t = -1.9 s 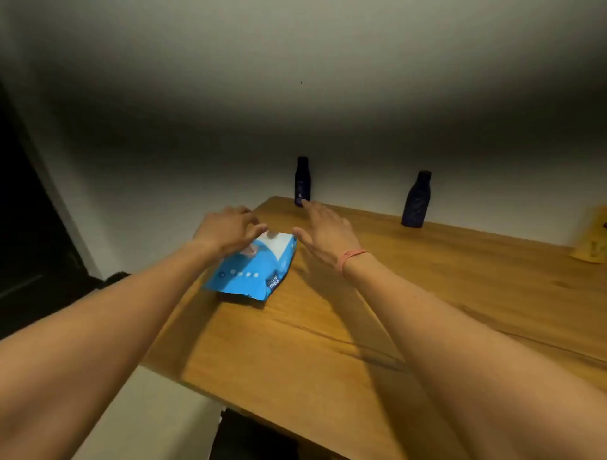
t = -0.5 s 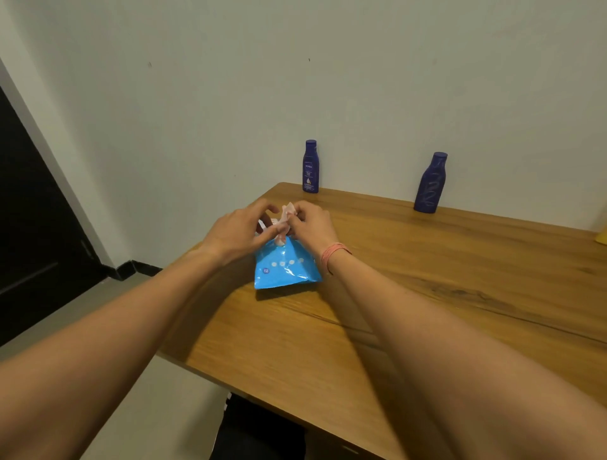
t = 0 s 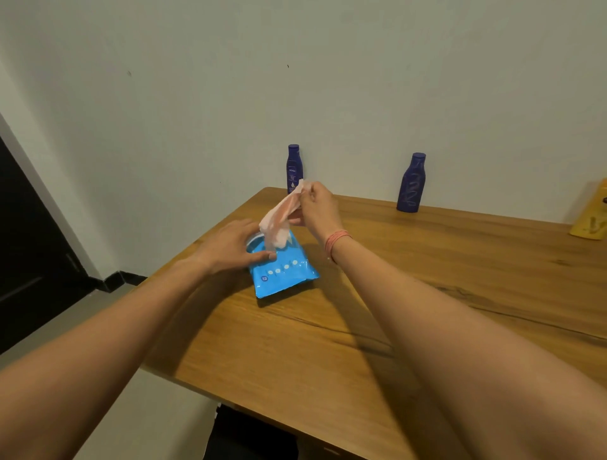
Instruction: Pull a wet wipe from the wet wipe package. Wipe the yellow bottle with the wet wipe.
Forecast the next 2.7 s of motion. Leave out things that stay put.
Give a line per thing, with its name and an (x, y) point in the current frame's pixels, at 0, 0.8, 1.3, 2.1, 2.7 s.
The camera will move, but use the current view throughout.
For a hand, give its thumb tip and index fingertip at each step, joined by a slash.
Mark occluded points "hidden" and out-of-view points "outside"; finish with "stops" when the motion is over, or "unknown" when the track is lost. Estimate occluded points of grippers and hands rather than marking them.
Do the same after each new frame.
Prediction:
blue wet wipe package: (279, 263) (259, 263) (262, 253) stops
pale pink wet wipe: (281, 215) (372, 225) (474, 240) (538, 236) (606, 244)
left hand: (275, 256)/(270, 229) (318, 237)/(329, 219) (465, 241)/(466, 233) (523, 234)/(540, 237) outside
right hand: (306, 188)/(298, 192) (413, 199)/(406, 199) (493, 244)/(496, 239) (551, 245)/(558, 246) outside

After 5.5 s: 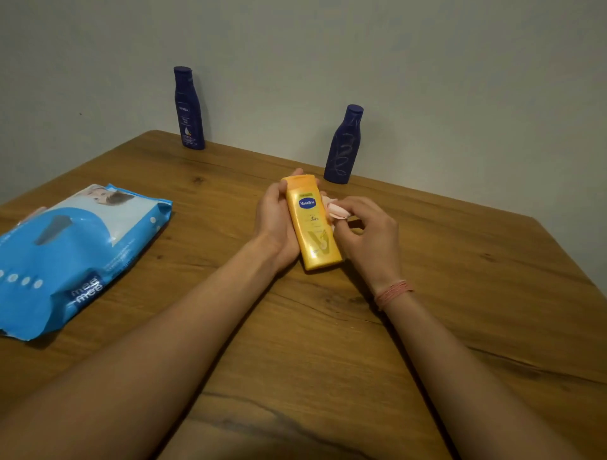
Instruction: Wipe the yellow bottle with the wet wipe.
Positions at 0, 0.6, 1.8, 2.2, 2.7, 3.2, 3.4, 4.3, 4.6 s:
pale pink wet wipe: (337, 211) (328, 206) (296, 233) (340, 189) (348, 182) (351, 185) (349, 185) (340, 181) (350, 182)
yellow Vaseline bottle: (312, 222) (317, 226) (282, 211) (318, 228) (328, 230) (328, 232) (330, 237) (332, 240) (338, 237)
left hand: (286, 181)/(304, 172) (299, 182)/(318, 174) (267, 169)/(284, 163) (330, 186)/(340, 181) (334, 187)/(352, 187) (337, 189)/(355, 183) (340, 192)/(355, 187) stops
right hand: (338, 216)/(332, 202) (333, 215)/(329, 192) (300, 239)/(292, 223) (343, 199)/(343, 175) (349, 195)/(350, 177) (350, 196)/(353, 180) (351, 196)/(355, 180) (347, 197)/(347, 182) (354, 196)/(355, 183)

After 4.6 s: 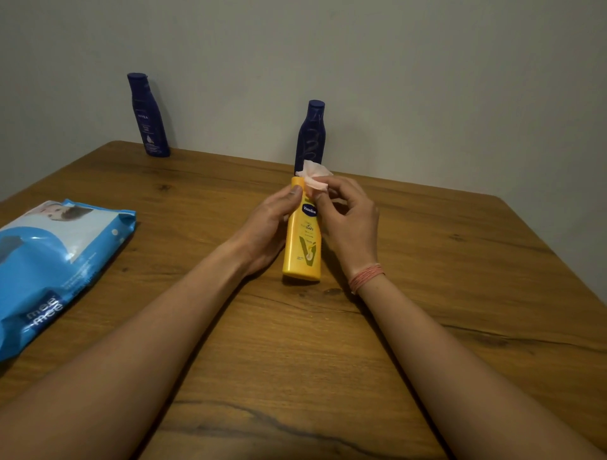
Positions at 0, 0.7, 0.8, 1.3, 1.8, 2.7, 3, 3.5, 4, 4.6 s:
pale pink wet wipe: (314, 175) (322, 177) (315, 177) (323, 174) (322, 199) (300, 181) (314, 192) (301, 175) (299, 187) (291, 200)
yellow Vaseline bottle: (303, 230) (308, 228) (310, 230) (310, 228) (301, 224) (294, 215) (295, 214) (300, 220) (287, 213) (278, 210)
left hand: (301, 188)/(318, 181) (301, 192)/(316, 185) (303, 193)/(316, 183) (297, 199)/(307, 182) (297, 184)/(316, 190) (284, 180)/(301, 178) (287, 180)/(305, 179) (295, 189)/(310, 182) (272, 177)/(306, 185) (263, 177)/(292, 186)
right hand: (320, 189)/(319, 177) (319, 191)/(321, 180) (314, 191)/(314, 180) (326, 189)/(325, 178) (318, 199)/(318, 191) (298, 199)/(293, 188) (316, 197)/(315, 184) (302, 196)/(297, 184) (298, 204)/(298, 197) (295, 209)/(292, 191)

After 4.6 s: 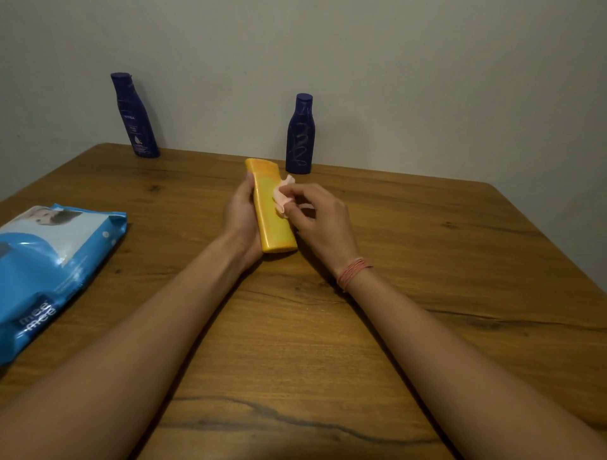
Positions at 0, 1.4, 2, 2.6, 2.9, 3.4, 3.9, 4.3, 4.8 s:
pale pink wet wipe: (283, 195) (247, 213) (255, 219) (259, 220) (262, 214) (271, 210) (306, 194) (300, 200) (338, 186)
yellow Vaseline bottle: (270, 206) (233, 202) (241, 205) (244, 206) (241, 201) (250, 198) (293, 218) (281, 213) (321, 202)
left hand: (254, 173)/(284, 182) (219, 185)/(253, 179) (227, 183)/(262, 179) (229, 184)/(264, 179) (216, 175)/(262, 176) (226, 164)/(272, 174) (279, 171)/(298, 177) (273, 166)/(289, 173) (309, 203)/(291, 176)
right hand: (287, 204)/(284, 186) (262, 228)/(251, 207) (270, 235)/(251, 213) (274, 230)/(257, 208) (263, 236)/(260, 192) (260, 227)/(273, 183) (292, 191)/(282, 195) (283, 202)/(284, 204) (330, 179)/(331, 177)

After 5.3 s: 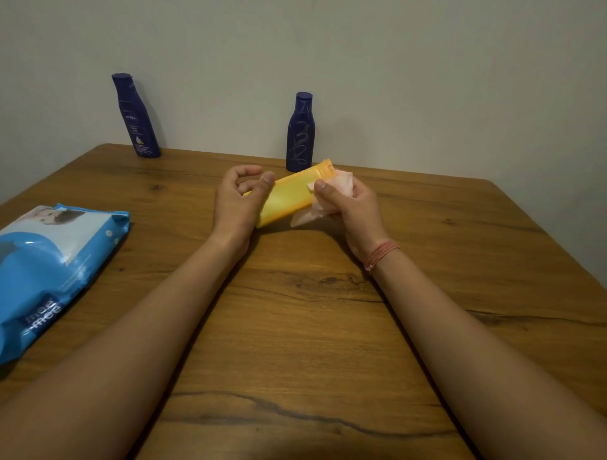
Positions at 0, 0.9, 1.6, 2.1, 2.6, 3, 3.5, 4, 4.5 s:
pale pink wet wipe: (327, 197) (343, 191) (329, 185) (317, 186) (340, 179) (338, 180) (348, 169) (281, 179) (301, 171)
yellow Vaseline bottle: (289, 193) (314, 215) (295, 192) (291, 194) (295, 203) (300, 203) (314, 198) (274, 159) (295, 187)
left hand: (270, 175)/(261, 169) (320, 236)/(312, 198) (304, 202)/(280, 181) (303, 200)/(277, 186) (308, 216)/(293, 184) (314, 219)/(297, 187) (322, 215)/(305, 185) (251, 163)/(285, 161) (295, 184)/(315, 179)
right hand: (318, 184)/(322, 179) (338, 177)/(330, 186) (327, 181)/(327, 161) (315, 187)/(318, 159) (299, 195)/(298, 167) (311, 187)/(309, 161) (350, 165)/(350, 152) (268, 195)/(275, 157) (297, 181)/(310, 148)

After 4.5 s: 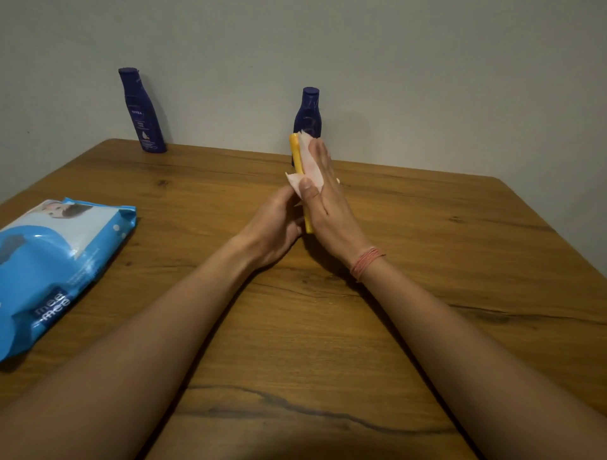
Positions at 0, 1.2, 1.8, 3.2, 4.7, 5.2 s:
pale pink wet wipe: (308, 166) (346, 166) (346, 163) (319, 173) (316, 182) (286, 184)
yellow Vaseline bottle: (302, 182) (326, 191) (319, 207) (306, 182) (271, 167) (258, 170)
left hand: (301, 179)/(322, 175) (323, 196)/(323, 167) (315, 198)/(320, 164) (305, 189)/(300, 165) (273, 174)/(272, 168) (267, 178)/(265, 172)
right hand: (305, 176)/(318, 143) (334, 165)/(324, 169) (335, 170)/(333, 173) (316, 182)/(316, 165) (313, 183)/(299, 175) (293, 196)/(293, 184)

